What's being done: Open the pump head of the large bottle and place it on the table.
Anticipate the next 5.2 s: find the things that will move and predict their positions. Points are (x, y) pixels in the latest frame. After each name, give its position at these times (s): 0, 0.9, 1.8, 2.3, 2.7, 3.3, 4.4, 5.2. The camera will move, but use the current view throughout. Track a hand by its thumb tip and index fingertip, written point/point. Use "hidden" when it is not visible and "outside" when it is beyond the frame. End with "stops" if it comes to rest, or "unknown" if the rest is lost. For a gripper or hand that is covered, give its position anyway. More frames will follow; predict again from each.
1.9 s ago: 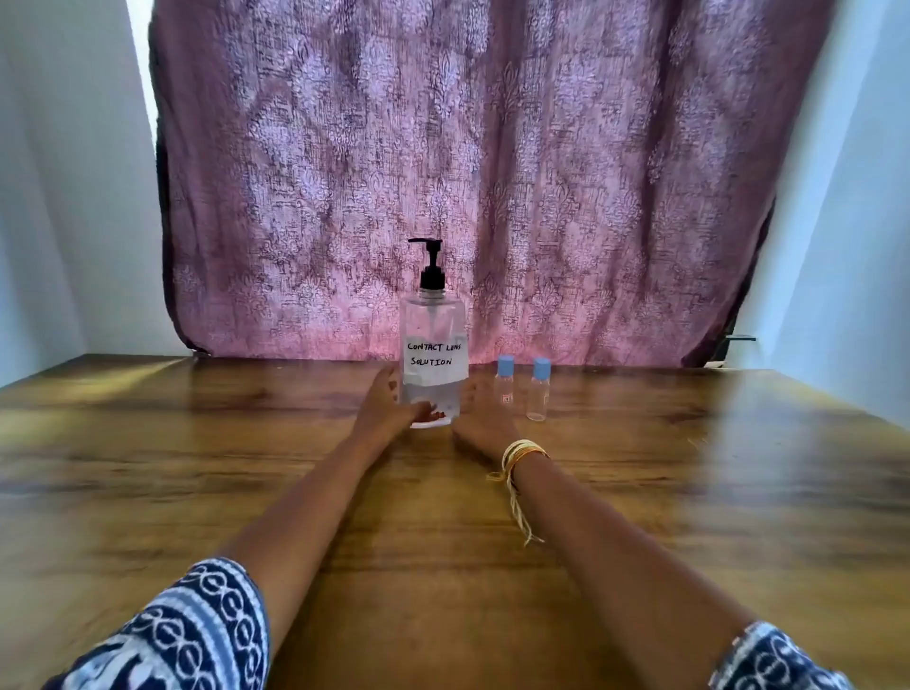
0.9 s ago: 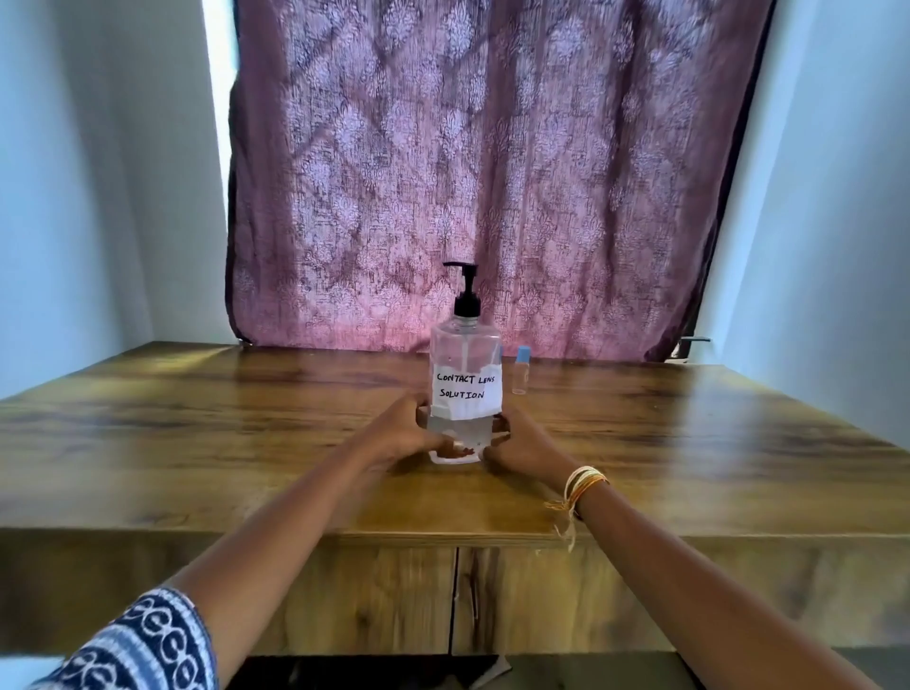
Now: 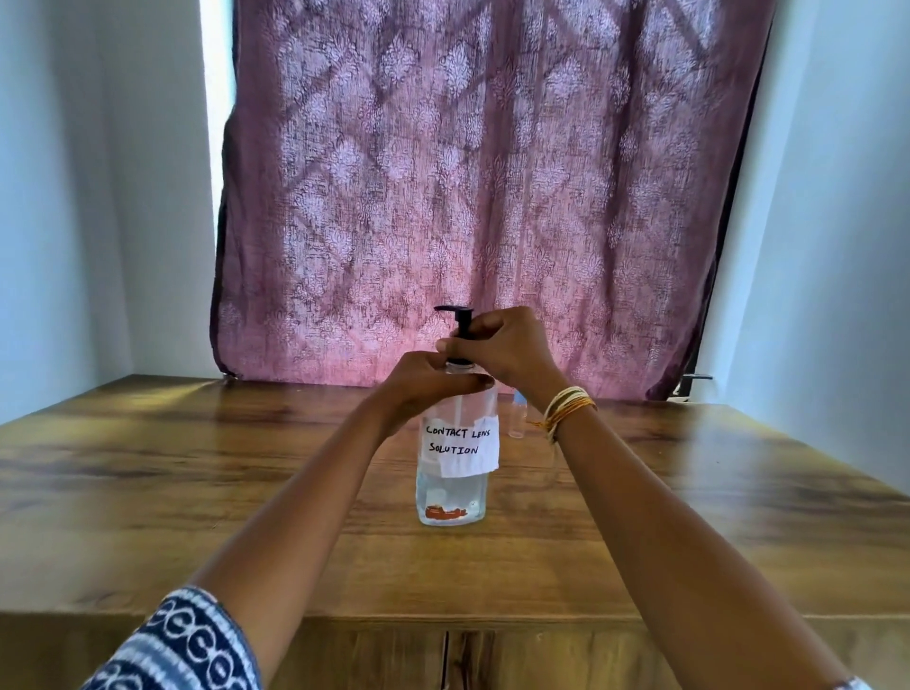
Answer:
black pump head with dip tube: (462, 343) (464, 342) (462, 341) (464, 338) (464, 337) (461, 337) (498, 194) (676, 356)
left hand: (487, 386)/(481, 381) (488, 382)/(478, 371) (484, 381)/(475, 377) (484, 382)/(476, 377) (486, 381)/(476, 379) (482, 379)/(474, 377) (473, 381)/(462, 387) (602, 452)/(586, 398)
right hand: (443, 345)/(456, 340) (445, 354)/(457, 327) (448, 347)/(452, 319) (444, 349)/(458, 320) (449, 351)/(464, 325) (454, 345)/(459, 326) (488, 186)/(499, 179) (655, 363)/(684, 365)

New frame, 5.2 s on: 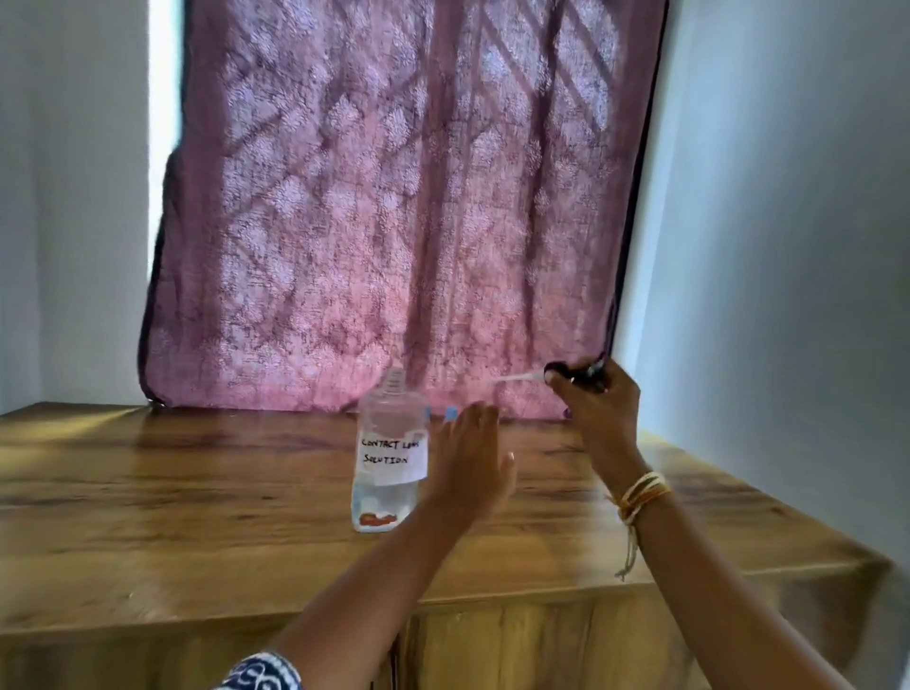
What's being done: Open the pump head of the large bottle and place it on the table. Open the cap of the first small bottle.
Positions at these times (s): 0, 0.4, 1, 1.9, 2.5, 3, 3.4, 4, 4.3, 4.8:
black pump head with dip tube: (563, 374) (601, 473) (603, 508) (611, 507) stops
small clear bottle: (448, 438) (448, 438) (448, 438) (448, 438) (448, 438) (449, 435) (447, 454) (463, 515) (468, 525) (471, 524)
small blue bottle cap: (450, 416) (450, 416) (450, 416) (450, 416) (450, 416) (450, 414) (449, 430) (466, 481) (472, 486) (474, 486)
left hand: (511, 456)/(499, 411) (547, 520)/(529, 480) (553, 534)/(537, 509) (400, 523)/(406, 540) (340, 472)/(361, 479) (344, 460)/(368, 476) (346, 462)/(367, 487) (395, 539)/(401, 539) (489, 510)/(470, 502) (488, 521)/(481, 527)
right hand: (548, 380)/(568, 381) (587, 485)/(610, 477) (585, 526)/(617, 485) (450, 516)/(448, 498) (442, 480)/(445, 462) (438, 432)/(451, 437) (443, 459)/(450, 466) (451, 530)/(465, 523) (468, 534)/(468, 520) (453, 499)/(475, 488)

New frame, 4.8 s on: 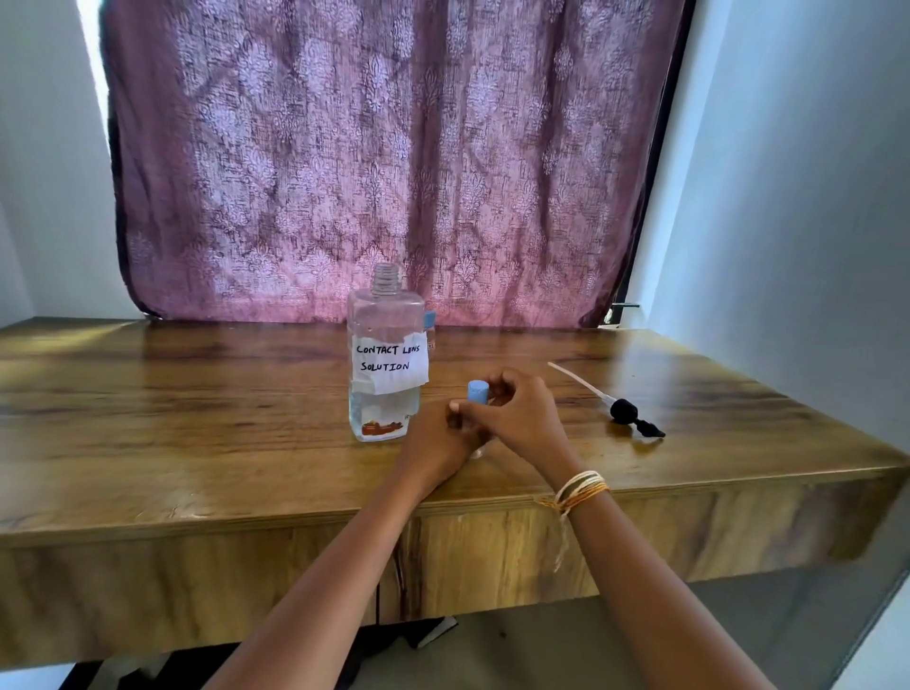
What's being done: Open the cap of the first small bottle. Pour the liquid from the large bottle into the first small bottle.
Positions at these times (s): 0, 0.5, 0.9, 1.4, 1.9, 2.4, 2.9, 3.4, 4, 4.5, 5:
small clear bottle: (475, 430) (476, 430) (475, 430) (476, 429) (474, 429) (473, 428) (477, 425) (476, 422) (467, 425) (340, 426) (337, 427)
small blue bottle cap: (478, 391) (479, 392) (478, 392) (477, 389) (477, 389) (475, 387) (508, 366) (518, 391) stops
left hand: (493, 427)/(486, 432) (490, 428)/(492, 423) (493, 428)/(490, 421) (491, 429)/(489, 424) (491, 428)/(489, 421) (491, 426)/(488, 418) (498, 431)/(488, 423) (493, 444)/(486, 420) (475, 443)/(470, 423) (354, 449)/(351, 418) (349, 442)/(348, 416)
right hand: (456, 405)/(479, 394) (468, 408)/(466, 382) (466, 406)/(471, 365) (459, 403)/(467, 370) (467, 404)/(477, 368) (471, 402)/(477, 369) (506, 376)/(501, 372) (519, 394)/(528, 374) (525, 420)/(545, 392) (444, 391)/(450, 367) (374, 334)/(379, 312)

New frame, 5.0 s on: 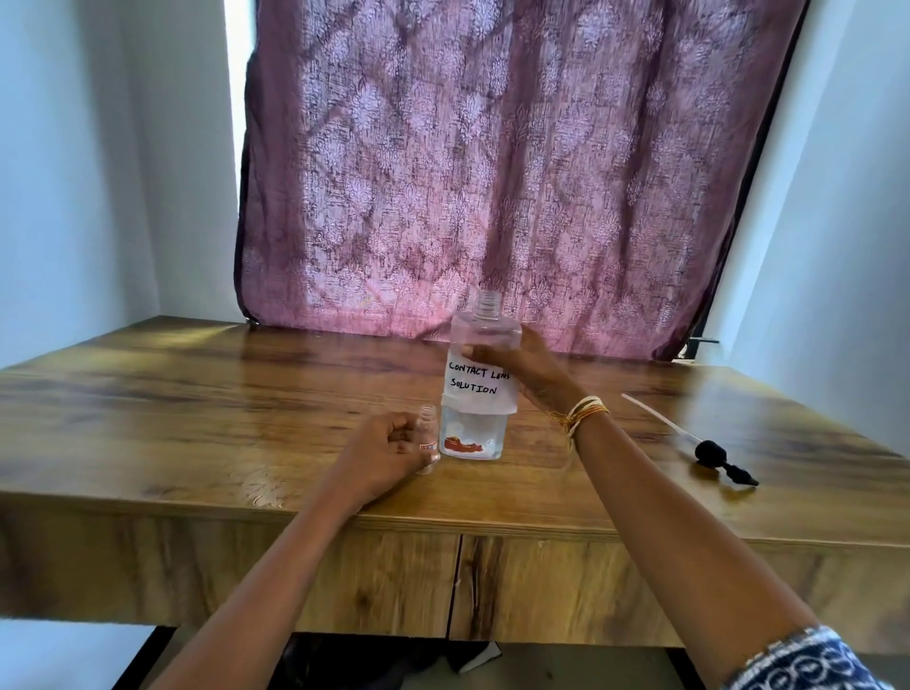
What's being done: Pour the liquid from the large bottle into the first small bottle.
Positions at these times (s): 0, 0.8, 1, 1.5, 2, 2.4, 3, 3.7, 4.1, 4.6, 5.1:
large clear bottle labeled contact lens solution: (479, 380) (520, 356) (511, 352) (508, 365) (518, 370) (520, 365) stops
small clear bottle: (425, 440) (461, 412) (461, 411) (460, 414) stops
left hand: (435, 455)/(435, 430) (474, 419)/(460, 399) (471, 403)/(465, 388) (464, 397)/(470, 388) stops
right hand: (469, 355)/(471, 334) (493, 360)/(523, 316) (485, 367)/(512, 324) (489, 388)/(495, 339) (482, 392)/(484, 349) (484, 384)/(486, 345) stops

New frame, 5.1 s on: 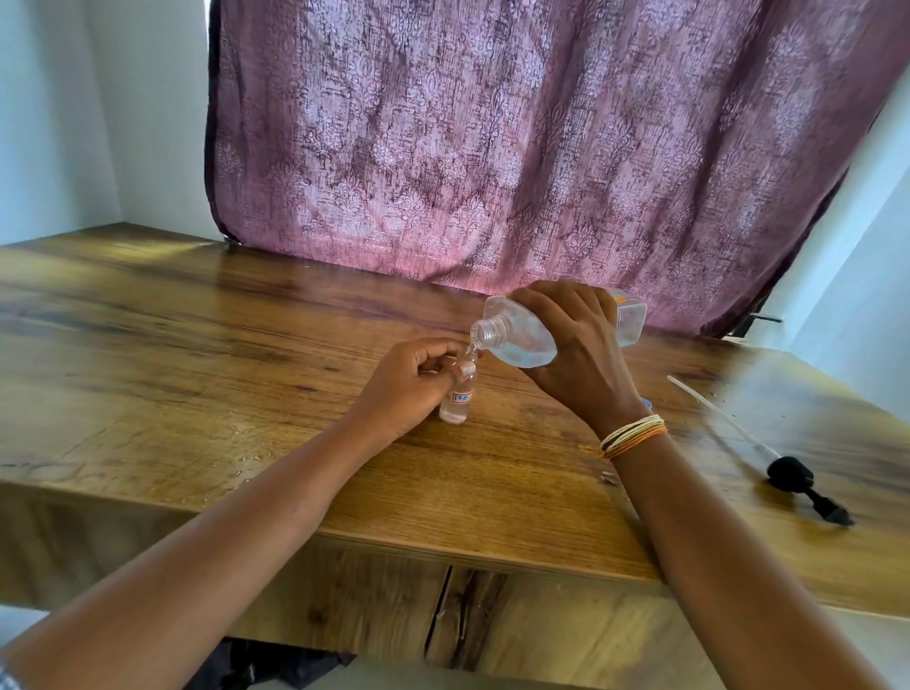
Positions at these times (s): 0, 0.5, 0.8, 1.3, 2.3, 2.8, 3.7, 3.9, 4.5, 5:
large clear bottle labeled contact lens solution: (560, 327) (560, 327) (560, 327) (559, 327) (559, 328) (556, 329) (563, 305) (541, 308) (521, 307) (527, 308)
small clear bottle: (459, 391) (459, 391) (459, 392) (459, 393) (459, 392) (459, 391) (463, 390) (463, 391) (472, 396) (545, 429)
left hand: (470, 370)/(483, 355) (467, 370)/(482, 353) (464, 372)/(479, 353) (463, 371)/(478, 352) (468, 370)/(484, 352) (469, 369)/(485, 352) (468, 374)/(484, 355) (477, 381)/(480, 357) (488, 409)/(487, 372) (565, 448)/(552, 399)
right hand: (504, 345)/(514, 297) (504, 344)/(513, 296) (505, 344)/(512, 297) (505, 342)/(513, 296) (502, 345)/(512, 297) (501, 348)/(509, 300) (529, 299)/(579, 248) (522, 281)/(555, 252) (530, 296)/(557, 274) (671, 428)/(688, 399)

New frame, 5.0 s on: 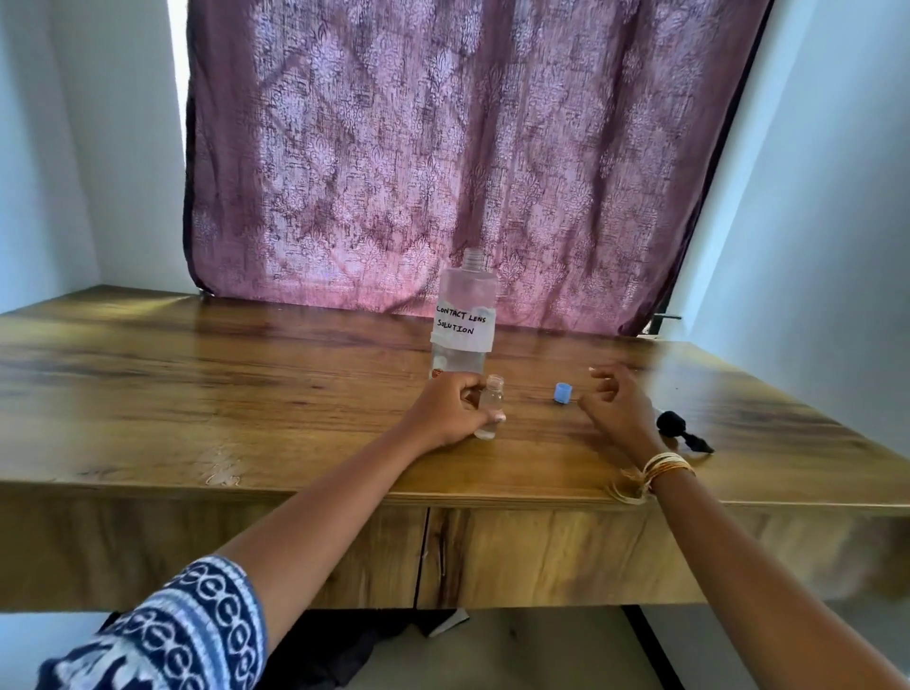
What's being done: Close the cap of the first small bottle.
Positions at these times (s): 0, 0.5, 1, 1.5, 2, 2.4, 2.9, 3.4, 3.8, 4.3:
small clear bottle: (489, 410) (511, 406) stops
small blue bottle cap: (563, 393) (563, 391) (540, 365) (518, 372) (514, 376) stops
left hand: (504, 420)/(493, 388) (521, 421)/(508, 389) (508, 395)/(516, 383) (515, 402)/(516, 389) stops
right hand: (581, 399)/(593, 378) (547, 398)/(573, 384) (543, 380)/(533, 357) (519, 377)/(516, 368) (509, 370)/(503, 356) (497, 364)/(525, 366) (507, 369)/(509, 365) (526, 377)/(502, 355) (497, 363)/(513, 365) (515, 377)/(515, 347)

